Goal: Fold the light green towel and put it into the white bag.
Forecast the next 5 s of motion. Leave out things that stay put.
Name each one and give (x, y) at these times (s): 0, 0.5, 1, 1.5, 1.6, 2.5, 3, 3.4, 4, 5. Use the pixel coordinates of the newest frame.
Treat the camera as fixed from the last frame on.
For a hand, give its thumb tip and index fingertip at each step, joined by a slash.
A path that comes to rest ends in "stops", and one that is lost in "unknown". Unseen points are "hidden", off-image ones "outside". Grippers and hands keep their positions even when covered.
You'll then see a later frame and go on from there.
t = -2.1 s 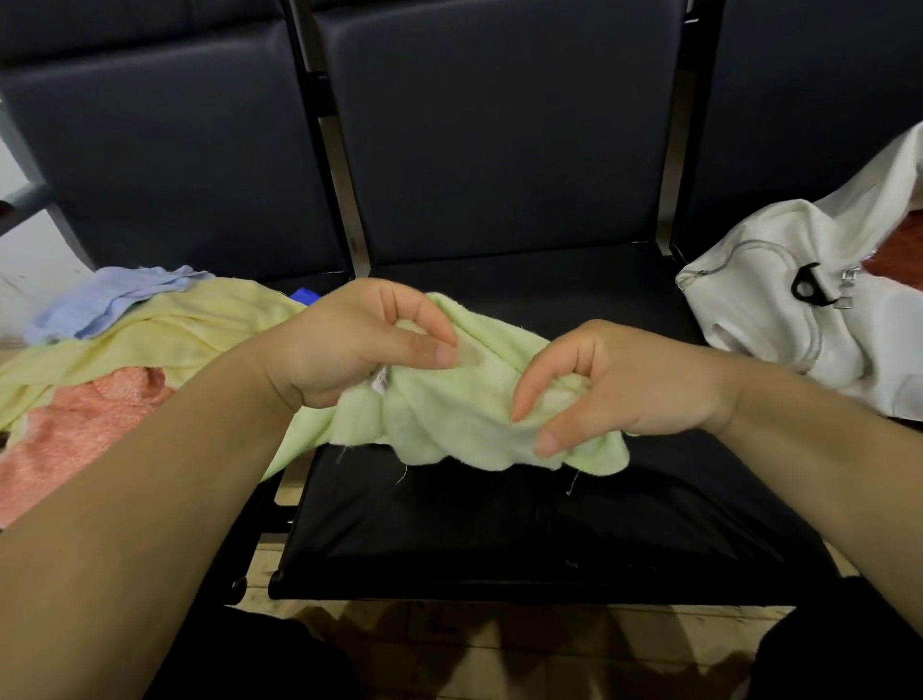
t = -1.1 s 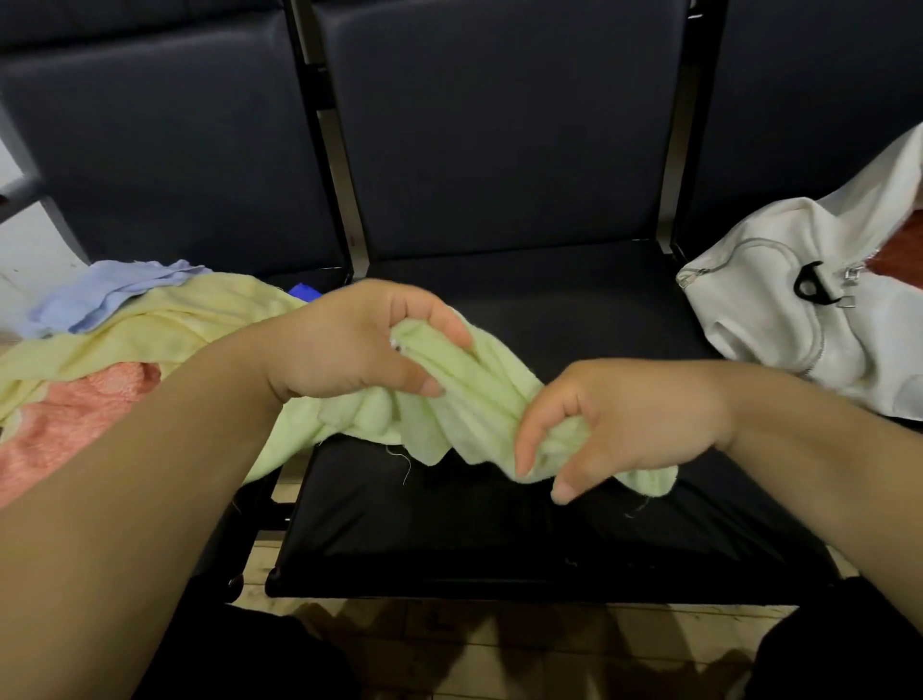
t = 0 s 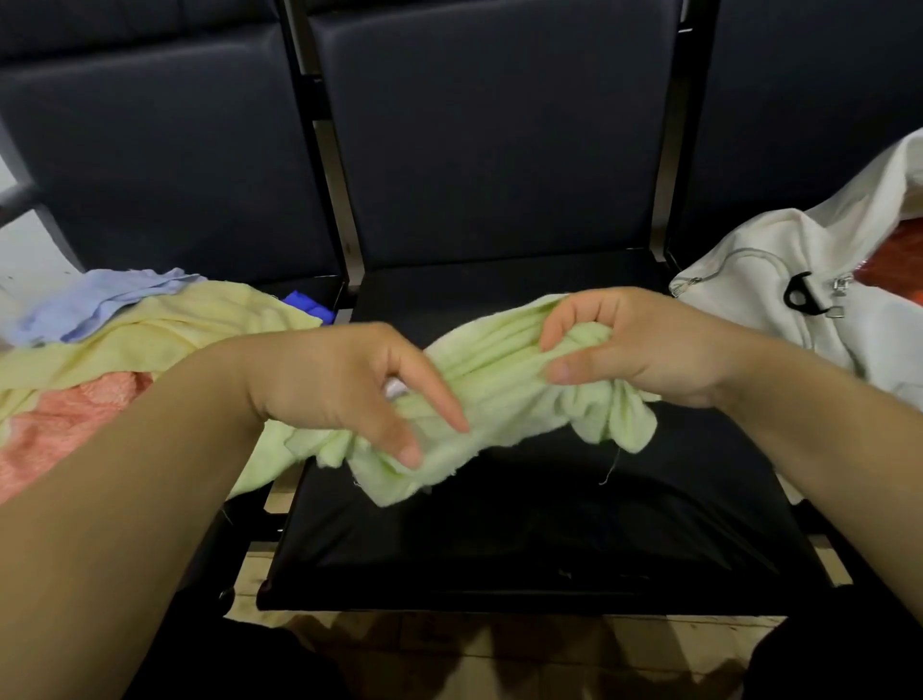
light green towel: (483, 387) (461, 383) (465, 191) (483, 145) (468, 112) (499, 354) (508, 468) (516, 488) (508, 481) (506, 472)
left hand: (426, 465)/(467, 429) (440, 316)/(457, 306) (349, 171)/(412, 111) outside outside (399, 460)/(459, 420) (422, 515)/(453, 489) (412, 427)/(436, 390) (377, 412)/(383, 390) (352, 353)/(354, 355)
right hand: (544, 381)/(536, 354) (537, 454)/(511, 411) (626, 121)/(587, 13) outside outside (610, 425)/(572, 407) (576, 479)/(564, 470) (569, 406)/(557, 390) (579, 351)/(579, 348) (591, 326)/(590, 316)

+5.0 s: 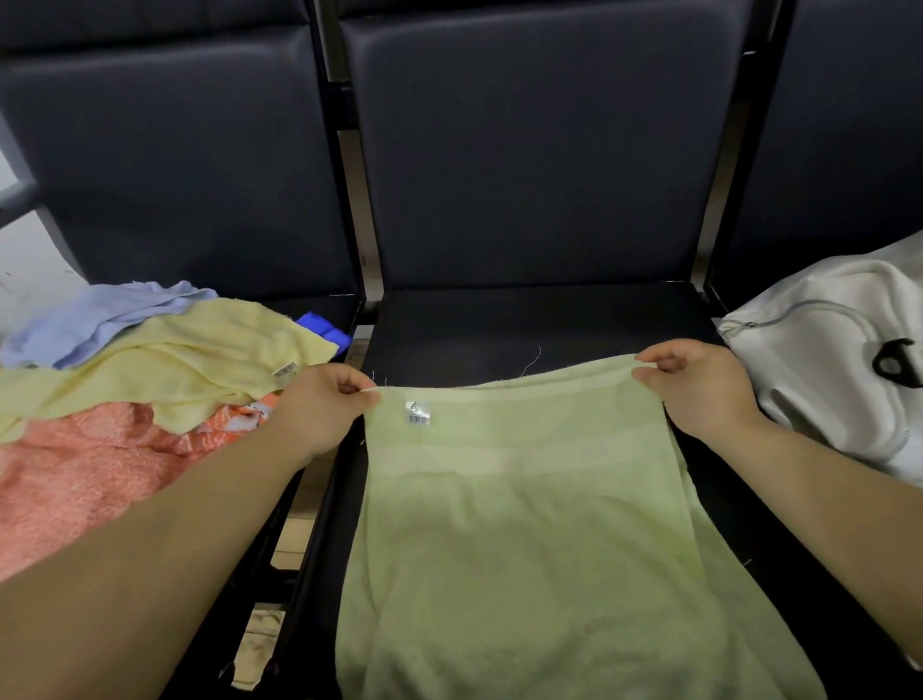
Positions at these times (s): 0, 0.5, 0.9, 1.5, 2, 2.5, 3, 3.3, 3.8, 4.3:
light green towel: (541, 534) (537, 516) (538, 520) (542, 528) (501, 227) (511, 422) (503, 477) (492, 459) (510, 461) (526, 462)
left hand: (373, 390)/(375, 392) (376, 381)/(377, 389) (385, 394)/(382, 394) (356, 369)/(362, 364) outside (326, 477)/(344, 471) (333, 421)/(342, 410) (338, 382)/(338, 364) (453, 459)/(455, 422) (529, 505)/(515, 436)
right hand: (636, 371)/(636, 360) (633, 352)/(633, 351) (626, 367)/(618, 360) (662, 366)/(662, 370) outside (705, 440)/(701, 436) (638, 397)/(637, 391) (610, 362)/(606, 358) (585, 424)/(574, 400) (613, 549)/(607, 529)

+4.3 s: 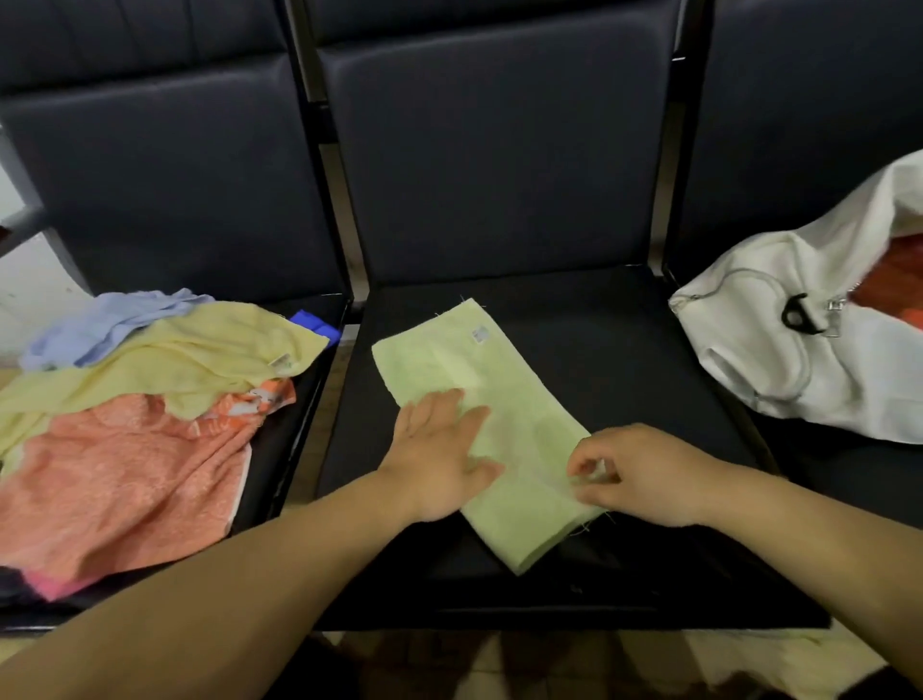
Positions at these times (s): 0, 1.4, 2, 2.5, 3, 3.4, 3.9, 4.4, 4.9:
light green towel: (498, 426) (512, 475) (496, 437) (489, 430) (524, 488) (513, 466) (510, 460) (507, 463) (521, 475)
left hand: (501, 462)/(489, 406) (418, 441)/(430, 431) (414, 365)/(414, 352) (469, 507)/(481, 457) (462, 483)/(476, 451) (442, 445)/(452, 434) (441, 441)/(443, 392) (449, 438)/(455, 436) (463, 469)/(477, 442)
right hand: (574, 493)/(570, 478) (582, 436)/(570, 406) (531, 366)/(535, 346) (531, 495)/(507, 463) (570, 475)/(550, 459) (567, 467)/(544, 418) (555, 445)/(547, 415) (528, 459)/(509, 445) (535, 477)/(511, 459)

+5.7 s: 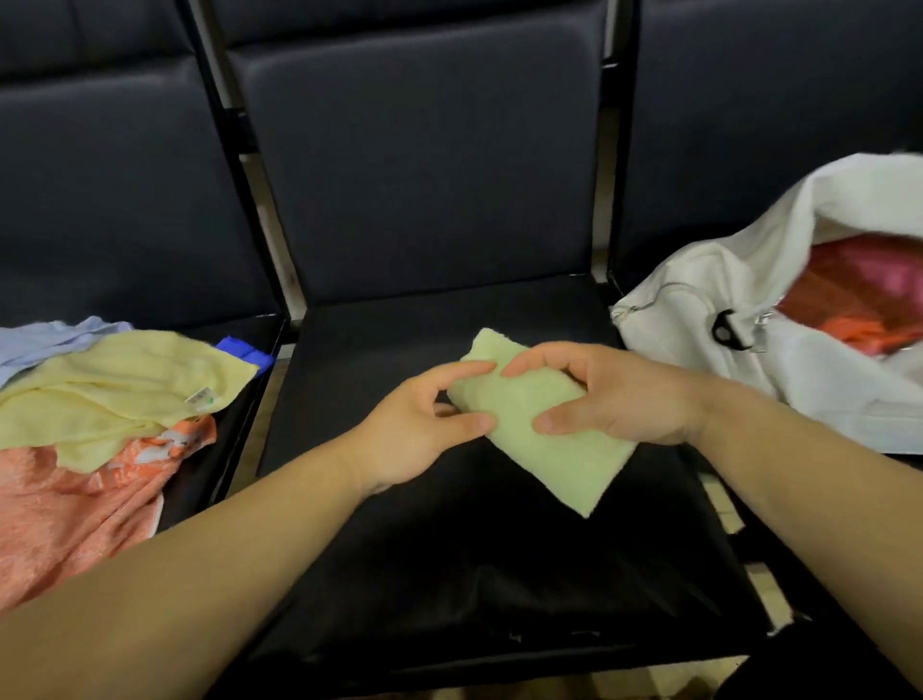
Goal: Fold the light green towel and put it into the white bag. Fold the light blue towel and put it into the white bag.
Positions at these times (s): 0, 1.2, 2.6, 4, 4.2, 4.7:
light green towel: (541, 416) outside outside hidden hidden hidden
light blue towel: (46, 343) hidden hidden outside outside (93, 330)
white bag: (786, 318) (902, 333) outside hidden hidden (742, 331)
left hand: (492, 425)/(496, 367) (820, 227)/(848, 212) (821, 257)/(840, 190) outside outside (150, 333)/(140, 292)
right hand: (535, 428)/(505, 376) outside (873, 297)/(874, 248) (5, 384)/outside (20, 376)/outside (221, 312)/(208, 281)

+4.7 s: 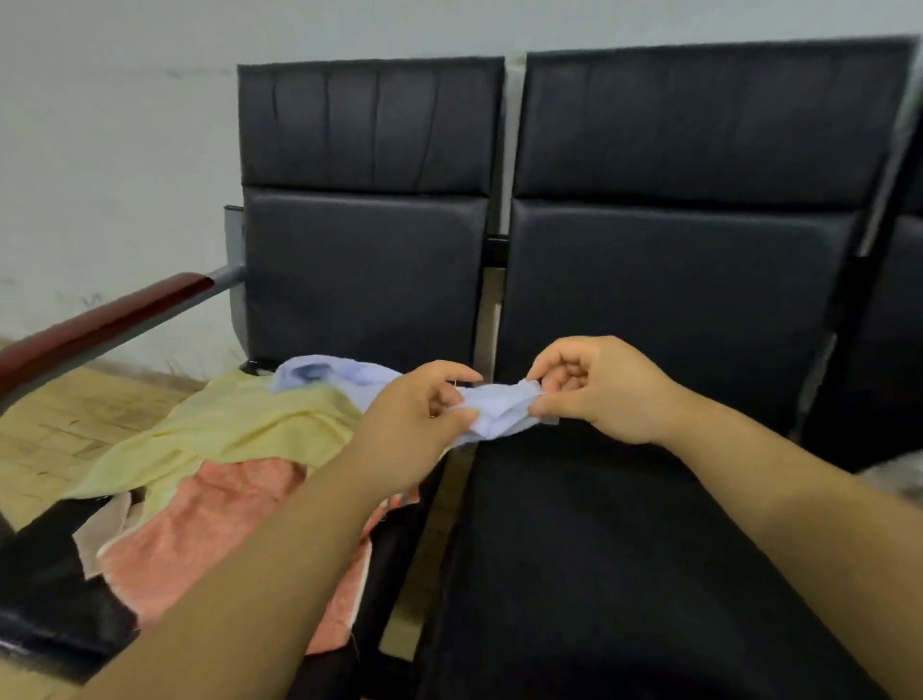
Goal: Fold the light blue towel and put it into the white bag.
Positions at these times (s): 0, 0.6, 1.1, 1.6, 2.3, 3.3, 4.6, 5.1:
light blue towel: (418, 397) (595, 539) (595, 547) (742, 594) (742, 625) (732, 614) (712, 617) (725, 626)
left hand: (470, 415)/(481, 383) (657, 638)/(683, 630) (681, 671)/(676, 682) (725, 562)/(755, 537) (724, 618)/(696, 611) (639, 582)/(694, 618) (674, 563)/(699, 556) (675, 575)/(689, 551)
right hand: (535, 415)/(532, 387) outside outside/(733, 693) (826, 550)/(827, 527) (820, 621)/(826, 609) (816, 685)/(849, 651) outside/(746, 689) (777, 676)/(763, 623)

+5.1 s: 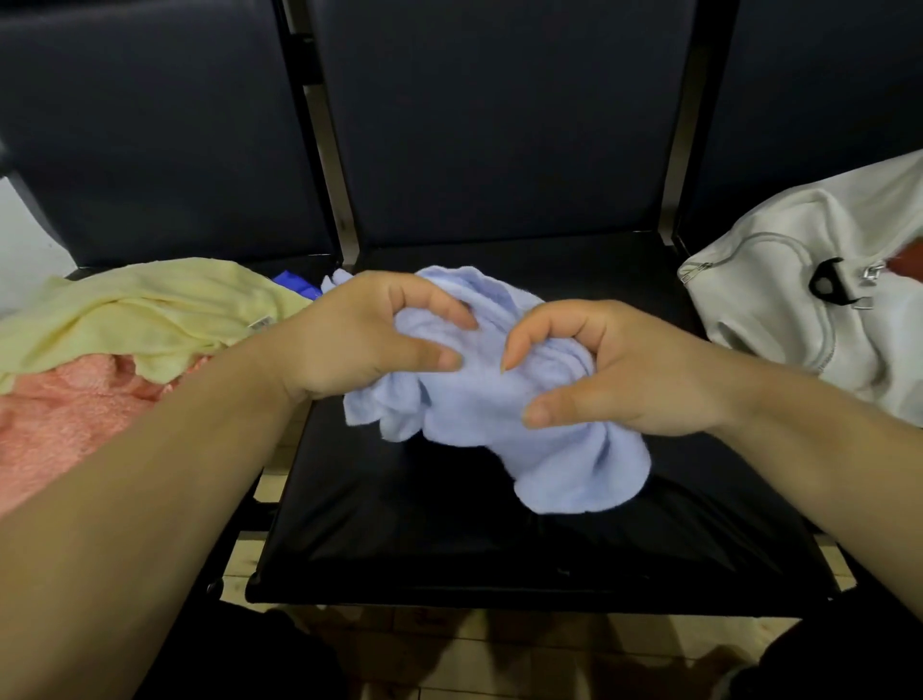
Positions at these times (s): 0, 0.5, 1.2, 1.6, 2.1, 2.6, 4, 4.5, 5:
light blue towel: (490, 390) (500, 374) (496, 387) (521, 278) (736, 207) (529, 163) (481, 347) (486, 396) (489, 389)
left hand: (453, 358)/(470, 333) (454, 368)/(474, 344) (436, 366)/(462, 338) (453, 302)/(494, 267) outside outside (419, 438)/(442, 416) (393, 399)/(428, 376) (380, 346)/(389, 341)
right hand: (527, 418)/(508, 375) (543, 382)/(533, 352) (554, 438)/(512, 421) (604, 230)/(592, 199) outside outside (571, 446)/(530, 423) (558, 393)/(536, 375) (573, 345)/(572, 335)

